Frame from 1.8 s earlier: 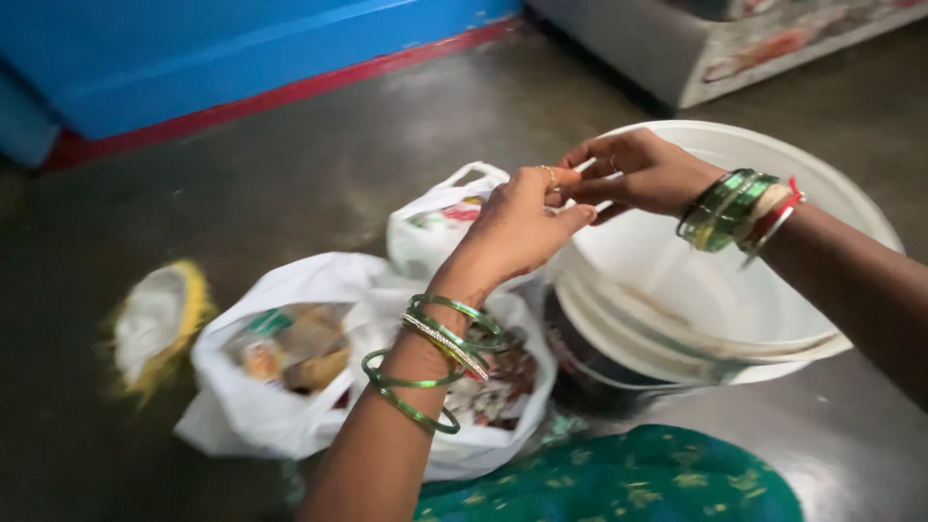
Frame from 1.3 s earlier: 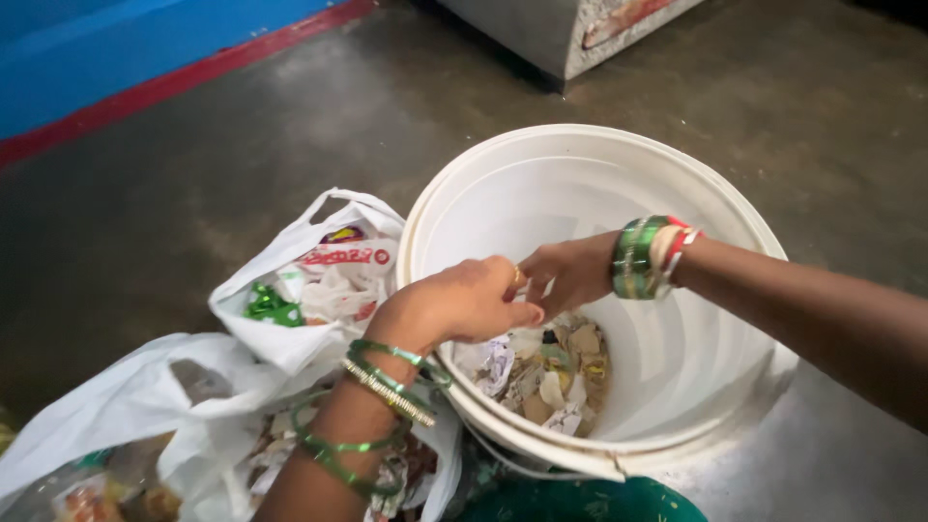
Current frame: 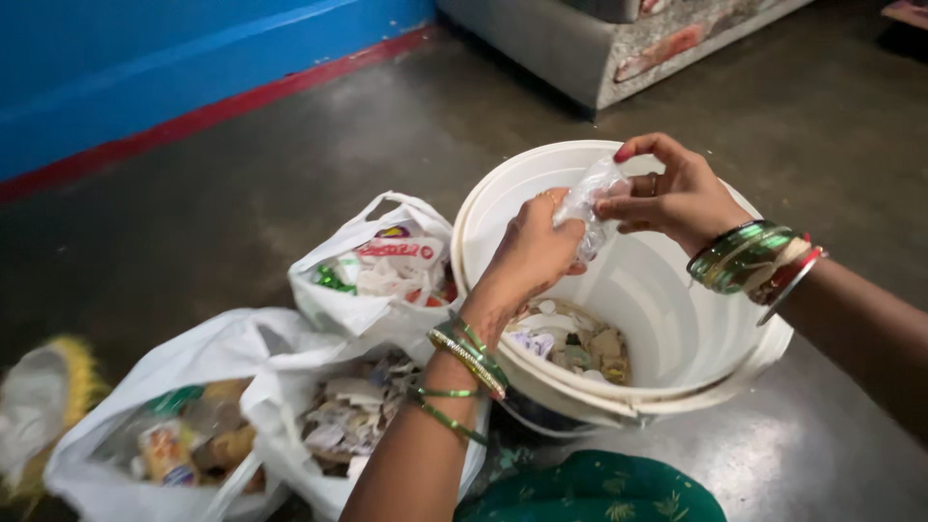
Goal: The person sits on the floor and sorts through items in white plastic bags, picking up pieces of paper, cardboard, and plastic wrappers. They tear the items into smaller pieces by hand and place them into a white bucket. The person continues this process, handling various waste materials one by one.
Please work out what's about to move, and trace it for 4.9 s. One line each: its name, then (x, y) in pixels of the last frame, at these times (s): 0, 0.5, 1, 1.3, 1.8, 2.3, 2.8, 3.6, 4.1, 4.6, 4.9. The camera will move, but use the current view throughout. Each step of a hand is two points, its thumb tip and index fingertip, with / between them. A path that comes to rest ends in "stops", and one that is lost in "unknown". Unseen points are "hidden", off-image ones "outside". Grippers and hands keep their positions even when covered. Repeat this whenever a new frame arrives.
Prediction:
crumpled clear plastic wrapper: (589, 200) (473, 255) (371, 226) (366, 202) (361, 223) (357, 241) (354, 257) stops
crumpled white-purple paper: (531, 344) hidden hidden hidden hidden hidden hidden hidden hidden (599, 202) (607, 193)
left hand: (581, 216)/(583, 193) (453, 242)/(481, 213) (364, 215)/(375, 208) (347, 252)/(341, 252) (341, 284)/(324, 263) (360, 217)/(349, 194) (580, 244)/(570, 247) (560, 276)/(555, 286) (561, 255)/(557, 257) (593, 205)/(587, 175) (585, 197)/(579, 180)
right hand: (608, 203)/(617, 164) (493, 228)/(470, 193) (384, 211)/(383, 199) (392, 206)/(375, 181) (373, 300)/(361, 287) (377, 213)/(362, 210) (569, 231)/(552, 228) (568, 333)/(562, 328) (580, 307)/(572, 302) (626, 205)/(625, 182) (608, 206)/(587, 180)

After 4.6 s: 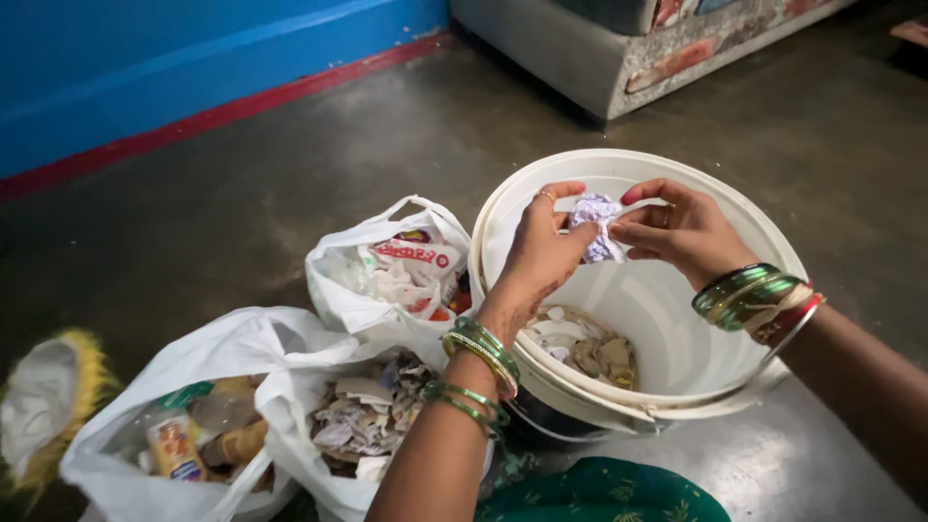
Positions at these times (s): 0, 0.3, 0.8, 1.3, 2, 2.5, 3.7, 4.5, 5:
crumpled white-purple paper: (596, 226) (603, 210) (594, 239) (581, 233) (530, 280) hidden hidden (386, 421) (386, 421)
crumpled white-purple paper: hidden hidden hidden hidden hidden hidden (543, 347) (580, 295) (631, 186)
left hand: (590, 225)/(583, 194) (582, 218)/(576, 201) (584, 234)/(571, 215) (583, 243)/(565, 205) (519, 278)/(511, 252) (372, 308)/(368, 279) (592, 269)/(582, 261) (569, 247)/(558, 242) (614, 181)/(594, 166)
right hand: (623, 226)/(621, 203) (605, 229)/(584, 202) (605, 225)/(582, 212) (603, 243)/(591, 209) (540, 278)/(530, 260) (383, 361)/(378, 323) (578, 336)/(578, 333) (601, 280)/(588, 281) (639, 193)/(623, 154)

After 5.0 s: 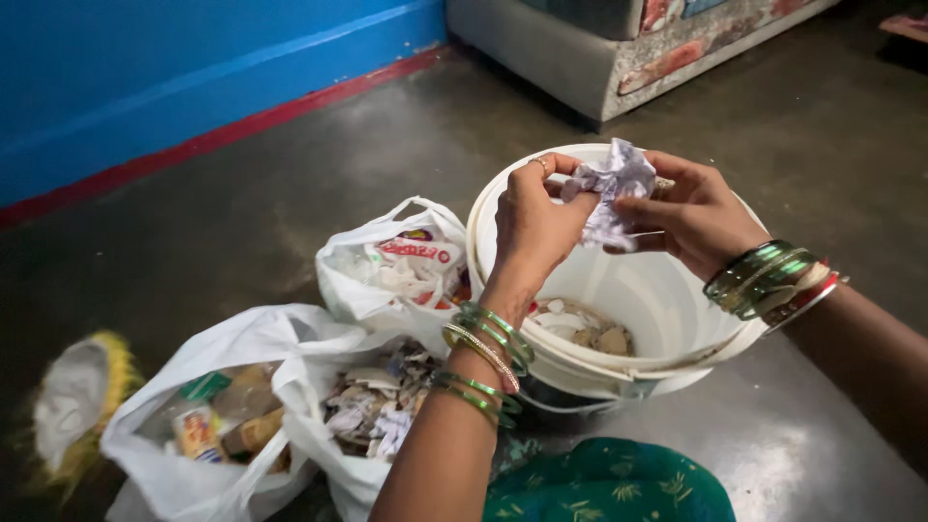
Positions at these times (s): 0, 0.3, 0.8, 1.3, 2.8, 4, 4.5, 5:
crumpled white-purple paper: (613, 193) (585, 214) (556, 216) (464, 258) hidden (398, 372) stops
left hand: (600, 188)/(582, 175) (570, 214)/(571, 195) (547, 225)/(537, 197) (456, 242)/(454, 235) (593, 273)/(577, 262) (567, 267)/(560, 259) (507, 171)/(515, 165) (238, 293)/(265, 305)
right hand: (623, 199)/(608, 164) (614, 189)/(572, 181) (566, 207)/(557, 172) (487, 242)/(475, 238) (594, 294)/(588, 293) (541, 321)/(533, 314) (528, 210)/(503, 201) (301, 326)/(277, 305)

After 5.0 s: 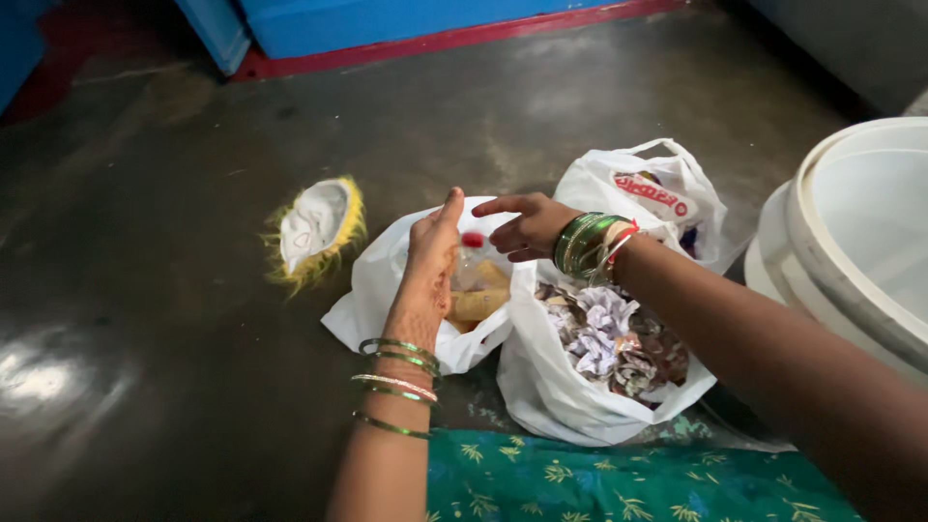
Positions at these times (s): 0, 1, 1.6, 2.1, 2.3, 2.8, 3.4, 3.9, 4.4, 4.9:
small orange plastic piece: hidden hidden hidden hidden (845, 206) (571, 237) hidden hidden hidden hidden
left hand: (455, 194)/(468, 213) (870, 232)/(809, 229) (839, 260)/(812, 262) (841, 232)/(827, 219) (854, 204)/(844, 183) (559, 217)/(564, 210) (528, 214)/(519, 199) (883, 199)/(853, 171) (833, 271)/(826, 267) (813, 281)/(808, 269)
right hand: (498, 242)/(477, 216) (827, 248)/(799, 244) (713, 349)/(701, 336) (834, 271)/(828, 254) (870, 212)/(861, 203) (597, 229)/(578, 223) (534, 213)/(521, 202) (879, 179)/(842, 172) (836, 273)/(801, 257) (792, 334)/(785, 325)

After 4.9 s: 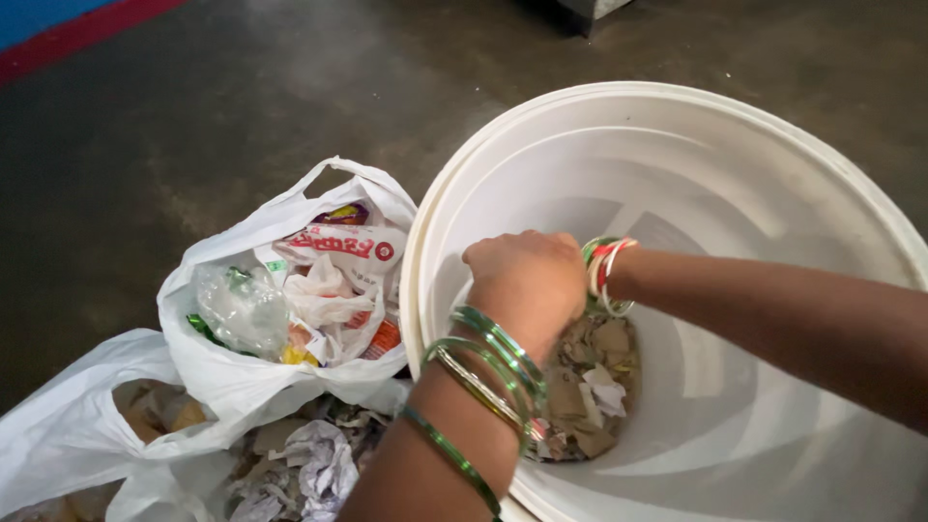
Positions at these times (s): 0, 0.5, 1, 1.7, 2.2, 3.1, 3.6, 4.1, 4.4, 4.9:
bunch of cardboard and paper scraps: (576, 376) (577, 356) (577, 338) (679, 168) (569, 292) (204, 516) (190, 510) (312, 429) (329, 440) (314, 486)
left hand: (556, 291)/(552, 267) (569, 365)/(560, 261) (574, 303)/(559, 261) (600, 89)/(604, 95) (481, 123)/(476, 98) (202, 468)/(175, 432) (250, 472)/(216, 429) outside/(151, 453) outside/(144, 448) (332, 341)/(297, 272)
right hand: (575, 306)/(568, 293) (582, 357)/(571, 342) (573, 291)/(557, 269) (781, 87)/(686, 66) (672, 155)/(636, 73) (242, 479)/(219, 427) (256, 419)/(230, 382) (333, 452)/(314, 435) (391, 446)/(340, 402) (371, 374)/(313, 308)

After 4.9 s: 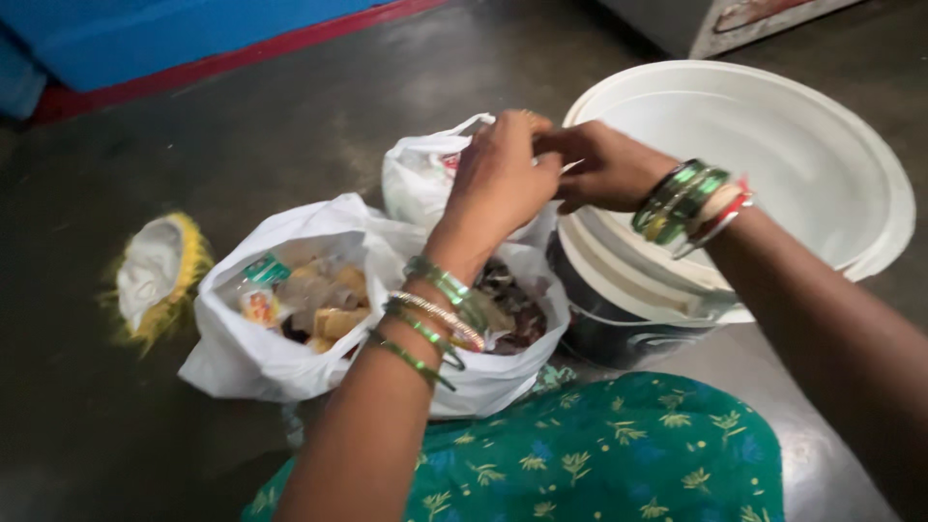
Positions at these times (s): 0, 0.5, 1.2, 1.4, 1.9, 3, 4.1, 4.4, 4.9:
bright green plastic piece: hidden hidden (610, 285) (610, 285) hidden (430, 207) (387, 303) hidden hidden
left hand: (551, 154)/(539, 126) (724, 177)/(713, 141) (640, 228)/(633, 227) (640, 230)/(634, 224) (645, 228)/(639, 220) (413, 174)/(397, 191) (717, 163)/(674, 150) (709, 219)/(684, 206) (668, 228)/(660, 221)
right hand: (553, 189)/(524, 160) (727, 186)/(694, 165) (637, 260)/(623, 251) (626, 284)/(613, 279) (658, 256)/(650, 257) (463, 189)/(446, 172) (707, 146)/(693, 151) (704, 212)/(693, 215) (637, 262)/(629, 254)

